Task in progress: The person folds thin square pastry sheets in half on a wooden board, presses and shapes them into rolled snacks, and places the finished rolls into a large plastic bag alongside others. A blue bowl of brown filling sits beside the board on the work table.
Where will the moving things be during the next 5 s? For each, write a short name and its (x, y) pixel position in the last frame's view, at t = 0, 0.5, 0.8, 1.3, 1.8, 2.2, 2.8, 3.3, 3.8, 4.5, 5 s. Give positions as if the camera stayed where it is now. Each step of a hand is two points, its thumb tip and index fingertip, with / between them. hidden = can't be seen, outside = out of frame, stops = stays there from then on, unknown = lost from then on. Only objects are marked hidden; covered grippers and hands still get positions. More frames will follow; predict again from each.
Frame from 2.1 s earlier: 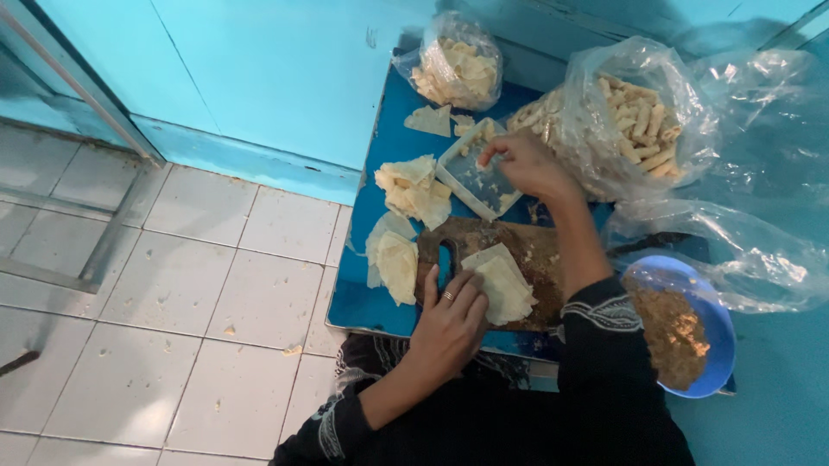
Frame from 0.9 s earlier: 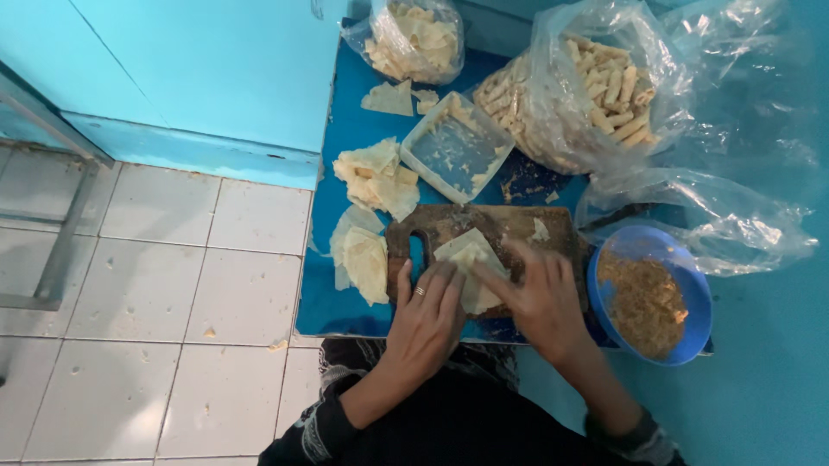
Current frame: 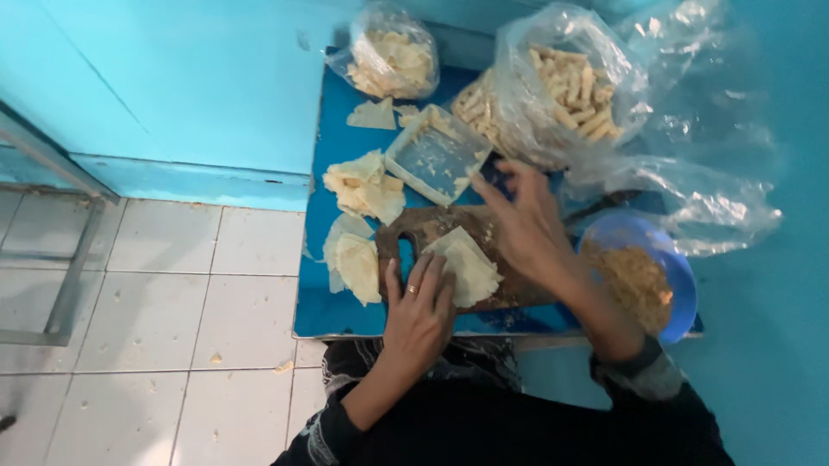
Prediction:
left hand: (445, 299)/(446, 272) (440, 301)/(444, 273) (433, 298)/(443, 274) (431, 286)/(437, 264) (429, 288)/(419, 283) (435, 288)/(430, 287) (437, 291)/(435, 284) (452, 299)/(457, 278) (451, 307)/(461, 281) (458, 298)/(454, 286) (458, 281)/(449, 270)
right hand: (508, 219)/(475, 180) (464, 220)/(472, 219) (605, 272)/(600, 253) (585, 289)/(590, 272) (522, 277)/(538, 261) (503, 284)/(498, 270) (494, 292)/(492, 282) (489, 292)/(491, 279) (481, 293)/(485, 279) (476, 296)/(479, 286) (470, 285)/(477, 275)

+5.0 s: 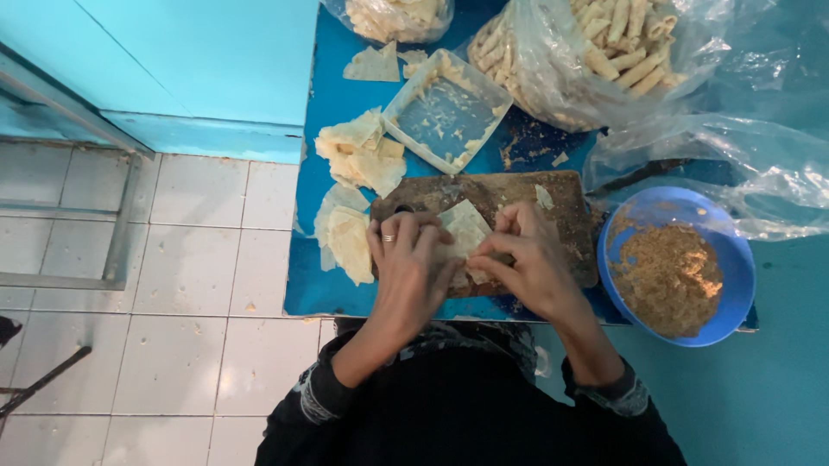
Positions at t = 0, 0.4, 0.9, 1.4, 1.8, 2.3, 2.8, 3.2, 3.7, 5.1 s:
thin pastry sheet: (464, 243) (463, 244) (461, 239) (461, 235) (455, 228) (450, 219) (456, 218) (453, 210) (565, 116) hidden
left hand: (456, 262)/(446, 250) (455, 266)/(447, 259) (454, 249)/(447, 241) (454, 250)/(451, 233) (446, 247)/(446, 222) (445, 250)/(441, 222) (449, 251)/(444, 216) (449, 250)/(444, 212) (450, 249)/(432, 225) (437, 272)/(430, 268)
right hand: (471, 266)/(481, 255) (470, 274)/(475, 256) (467, 256)/(473, 244) (466, 256)/(471, 242) (463, 244)/(469, 233) (444, 206)/(469, 197) (467, 227)/(473, 218) (463, 225)/(469, 210) (580, 142)/(578, 126) (602, 259)/(627, 239)

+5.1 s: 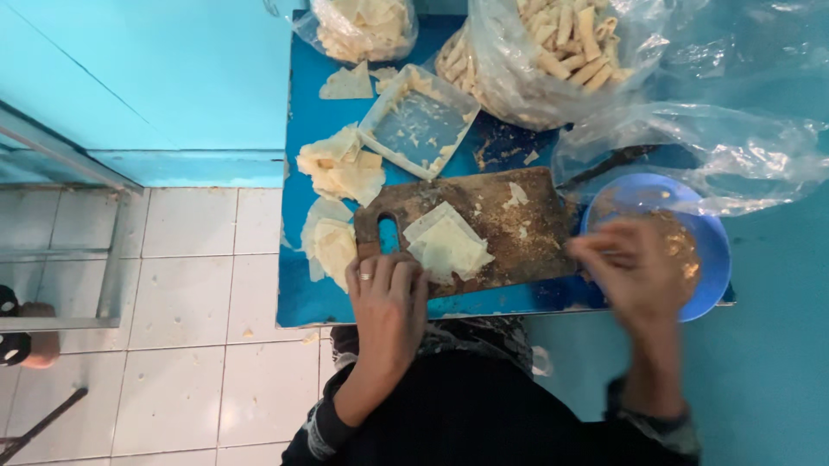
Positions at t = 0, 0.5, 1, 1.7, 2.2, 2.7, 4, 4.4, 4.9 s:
left hand: (424, 274)/(417, 271) (431, 270)/(434, 247) (449, 259)/(445, 236) (445, 264)/(438, 255) (440, 278)/(438, 257) (432, 281)/(434, 259) (446, 268)/(441, 258) (440, 256)/(437, 250) (433, 261)/(433, 249)
right hand: (580, 247)/(602, 227) (490, 261)/(500, 247) (485, 263)/(490, 247) (478, 261)/(486, 245) (472, 262)/(471, 248) (484, 269)/(471, 249) (464, 261)/(467, 250) (456, 258)/(463, 251) (453, 265)/(453, 249)

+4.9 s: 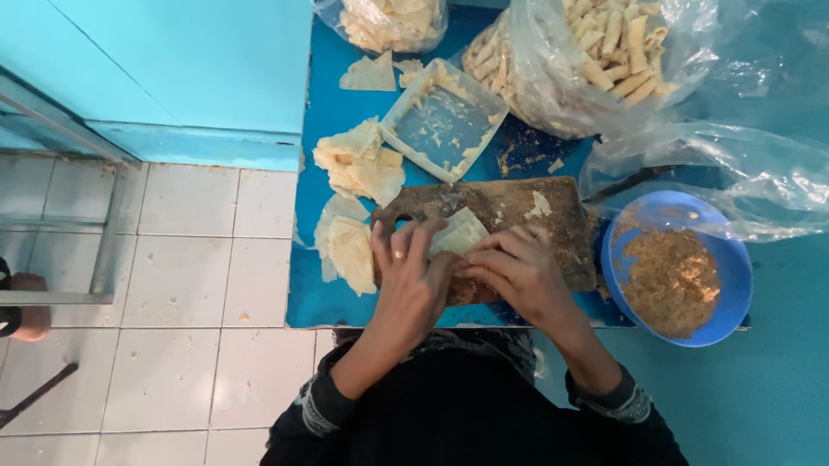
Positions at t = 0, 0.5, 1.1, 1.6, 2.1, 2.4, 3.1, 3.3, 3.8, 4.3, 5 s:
thin pastry sheet: (461, 247) (457, 242) (457, 239) (457, 237) (453, 225) (459, 223) (462, 261) (464, 264) (464, 257) (462, 246) (417, 234)
left hand: (449, 270)/(450, 257) (453, 256)/(452, 249) (450, 259)/(455, 247) (450, 256)/(451, 242) (452, 255)/(442, 221) (451, 257)/(439, 244) (448, 268)/(450, 255) (449, 272)/(450, 260) (461, 266)/(459, 254) (451, 256)/(451, 245) (415, 243)/(410, 227)
right hand: (468, 275)/(470, 258) (466, 262)/(468, 237) (469, 256)/(465, 240) (473, 253)/(472, 235) (456, 211)/(467, 199) (458, 228)/(466, 215) (462, 285)/(465, 224) (491, 250)/(479, 217) (472, 262)/(487, 218) (482, 241)/(488, 192) (468, 186)/(467, 153)

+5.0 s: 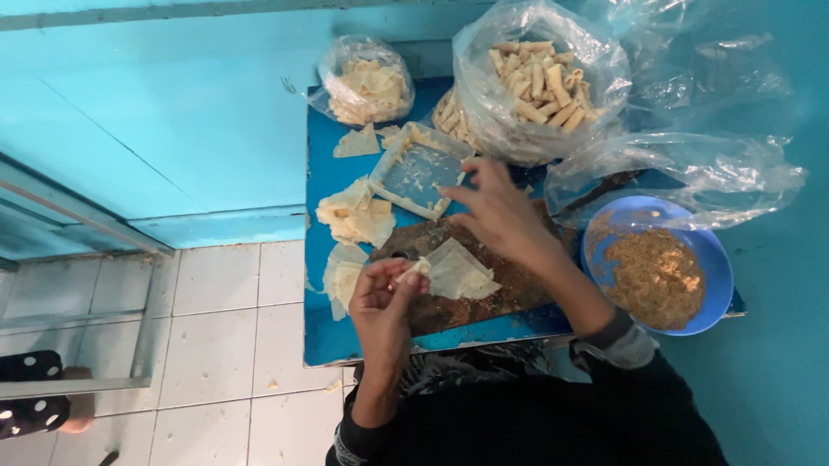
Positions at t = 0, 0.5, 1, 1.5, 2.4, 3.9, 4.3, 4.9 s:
thin pastry sheet: (414, 269) (405, 279) (407, 276) (419, 282) (440, 288) hidden hidden hidden
left hand: (413, 277)/(408, 265) (404, 285)/(404, 271) (410, 281)/(402, 264) (426, 290)/(419, 273) (436, 305)/(436, 290) (443, 278)/(431, 270) (441, 280)/(434, 262) (439, 282)/(431, 275)
right hand: (454, 222)/(448, 194) (445, 216)/(443, 206) (440, 276)/(430, 265) (459, 272)/(446, 255) (447, 295)/(452, 279) (612, 311)/(594, 260) (632, 320)/(604, 281) (616, 266)/(631, 241)

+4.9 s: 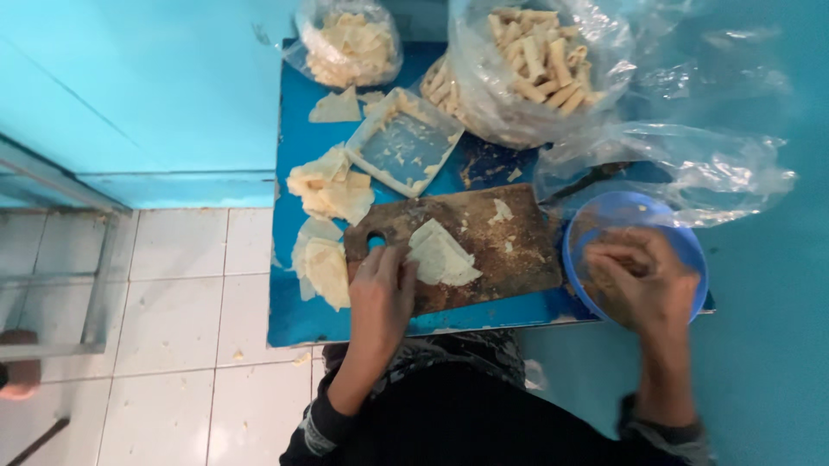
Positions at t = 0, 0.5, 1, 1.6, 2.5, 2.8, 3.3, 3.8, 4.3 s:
thin pastry sheet: (442, 256) (442, 256) (439, 256) (437, 253) (434, 248) (437, 249) (437, 248) (435, 246) (429, 238)
left hand: (411, 263)/(404, 255) (409, 281)/(411, 263) (421, 279)/(431, 248) (421, 269)/(420, 262) (425, 271)/(416, 266) (425, 260)/(417, 254) (426, 258)/(424, 253) (423, 257)/(421, 253) (406, 254)/(405, 237)
right hand: (592, 257)/(609, 231) (463, 268)/(458, 249) (469, 277)/(472, 254) (450, 271)/(449, 257) (448, 260)/(450, 253) (443, 259)/(446, 250) (444, 266)/(450, 255) (442, 258)/(448, 248) (439, 239)/(444, 233)

